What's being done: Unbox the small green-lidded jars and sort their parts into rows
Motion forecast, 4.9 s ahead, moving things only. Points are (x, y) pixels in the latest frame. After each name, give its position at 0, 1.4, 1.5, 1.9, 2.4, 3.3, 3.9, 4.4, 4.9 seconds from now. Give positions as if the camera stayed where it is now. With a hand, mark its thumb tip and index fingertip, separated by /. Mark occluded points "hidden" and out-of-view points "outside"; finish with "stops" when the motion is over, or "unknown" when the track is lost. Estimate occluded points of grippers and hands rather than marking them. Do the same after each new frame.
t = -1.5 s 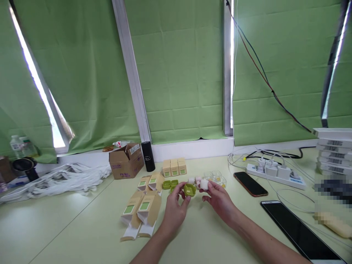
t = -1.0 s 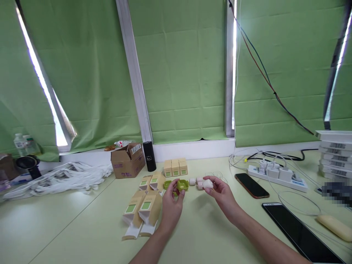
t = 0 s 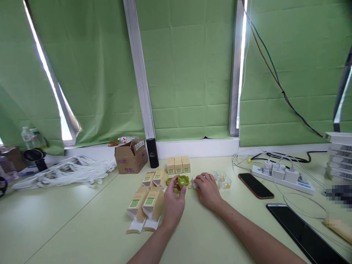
green square jar lid: (183, 180) (198, 188) (199, 188) (201, 190) (201, 190) (200, 192) stops
small gold lid ornament: hidden (202, 192) (203, 192) (194, 190) (195, 189) (193, 191) (192, 187) hidden hidden
left hand: (184, 185)/(180, 176) (199, 192)/(196, 187) (197, 190)/(194, 185) (195, 191)/(195, 183) (195, 192)/(196, 189) (193, 192)/(195, 195) (195, 190)/(191, 179) (198, 193)/(195, 182) (196, 198)/(197, 185)
right hand: (201, 187)/(193, 184) (201, 196)/(201, 184) (201, 196)/(202, 184) (200, 197)/(200, 185) (201, 196)/(199, 185) (200, 198)/(198, 186) (201, 197)/(195, 184) (206, 196)/(199, 181) (204, 195)/(196, 190)

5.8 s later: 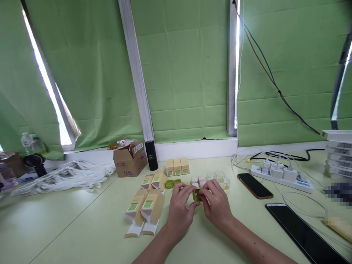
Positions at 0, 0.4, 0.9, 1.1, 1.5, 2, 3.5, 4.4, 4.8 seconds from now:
green square jar lid: (197, 194) (197, 193) (196, 192) (194, 191) (189, 186) (177, 181) (178, 180) (177, 191) (177, 191)
small gold lid ornament: hidden hidden (196, 193) (195, 192) (198, 188) (188, 189) stops
left hand: (196, 201)/(197, 189) (195, 199)/(195, 187) (194, 198)/(194, 186) (191, 197)/(192, 186) (186, 193)/(186, 182) (177, 185)/(171, 176) (176, 181)/(176, 184) (161, 194)/(166, 197) (162, 194)/(168, 197)
right hand: (204, 193)/(199, 197) (203, 192)/(199, 197) (203, 194)/(199, 197) (204, 194)/(198, 197) (206, 191)/(202, 193) (193, 185)/(189, 188) (196, 209)/(193, 213) stops

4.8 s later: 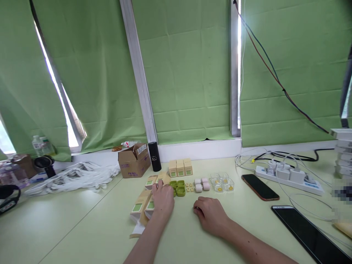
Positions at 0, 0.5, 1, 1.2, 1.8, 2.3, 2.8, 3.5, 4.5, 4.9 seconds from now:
beige carton with green label: (188, 166) (188, 166) (188, 166) (188, 166) (188, 166) (188, 168) (189, 167) (202, 204) (204, 203) (205, 203)
left hand: (166, 195)/(171, 198) (166, 195)/(172, 196) (187, 196)/(192, 196) (197, 209)/(202, 203) (202, 219)/(206, 211) (203, 219)/(207, 211) (200, 214)/(204, 210) (190, 206)/(197, 194) (193, 212)/(196, 196) (203, 214)/(200, 196)
right hand: (199, 210)/(196, 213) (199, 210)/(196, 213) (201, 205)/(198, 208) (204, 193)/(199, 193) (195, 171)/(190, 163) (191, 172)/(190, 166) (193, 169)/(192, 162) (211, 212)/(206, 192) (218, 202)/(211, 193) (219, 202)/(212, 192)

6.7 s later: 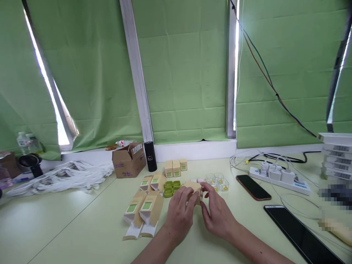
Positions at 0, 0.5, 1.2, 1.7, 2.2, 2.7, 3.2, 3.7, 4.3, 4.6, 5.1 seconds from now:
small glass jar with green lid: hidden hidden hidden hidden hidden (194, 192) (194, 192) (197, 192) (201, 191) (208, 190) (201, 211)
left hand: (191, 201)/(200, 193) (192, 203)/(198, 193) (193, 204)/(200, 194) (192, 205)/(195, 190) (191, 206)/(198, 191) (189, 202)/(193, 183) (189, 200)/(192, 182) (193, 203)/(201, 187) (189, 199)/(195, 183) (188, 198)/(194, 182) (190, 202)/(200, 187)
right hand: (204, 204)/(201, 184) (205, 201)/(202, 184) (205, 204)/(201, 186) (209, 191)/(207, 181) (209, 199)/(201, 190) (210, 195)/(199, 188) (205, 196)/(205, 203) (203, 195)/(202, 199) (207, 187)/(208, 192) (213, 183)/(213, 188) (198, 199)/(203, 203)

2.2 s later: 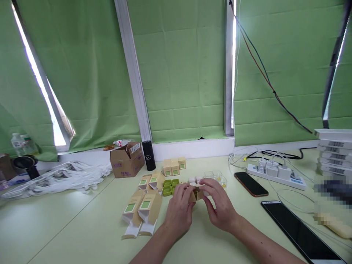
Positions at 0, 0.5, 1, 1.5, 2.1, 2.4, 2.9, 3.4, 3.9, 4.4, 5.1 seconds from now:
beige carton with green label: (194, 193) (193, 192) (191, 191) (193, 194) (192, 190) (193, 189) (193, 190) (180, 182) (181, 182) (181, 181) (184, 182)
small glass jar with green lid: hidden (193, 191) (192, 191) (195, 190) (199, 189) (205, 188) (199, 209) (205, 203) (206, 204) (203, 200) (202, 201)
left hand: (190, 204)/(196, 189) (188, 200)/(192, 181) (187, 199)/(190, 180) (191, 201)/(199, 186) (187, 197)/(193, 181) (186, 196)/(192, 180) (188, 200)/(198, 185) (175, 190)/(181, 175) (178, 191)/(181, 174) (180, 187)/(176, 173) (179, 185)/(178, 177)
right hand: (207, 197)/(199, 188) (208, 192)/(197, 186) (203, 193)/(203, 200) (201, 193)/(201, 197) (205, 185)/(206, 190) (211, 181)/(211, 186) (196, 197)/(201, 201) (209, 197)/(209, 200) (207, 195)/(206, 197) (203, 190)/(201, 193) (202, 193)/(201, 197)

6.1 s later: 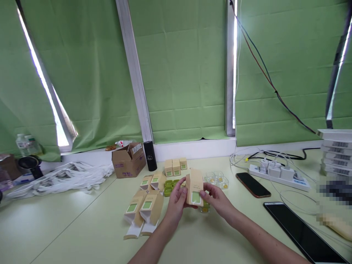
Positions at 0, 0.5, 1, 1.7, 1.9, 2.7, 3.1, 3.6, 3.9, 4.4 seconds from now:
beige carton with green label: (195, 188) (198, 183) stops
left hand: (188, 188)/(186, 178) (193, 196)/(191, 180) (194, 196)/(191, 180) (194, 197)/(191, 181) (194, 198)/(191, 181) (194, 196)/(192, 184) (190, 192)/(192, 184) (196, 198)/(192, 183) (194, 195)/(191, 185) (193, 196)/(190, 183)
right hand: (200, 191)/(196, 189) (203, 186)/(202, 183) (200, 189)/(202, 183) (198, 192)/(198, 188) (198, 192)/(197, 188) (203, 187)/(200, 187) (203, 186)/(200, 187) (202, 188)/(197, 189) stops

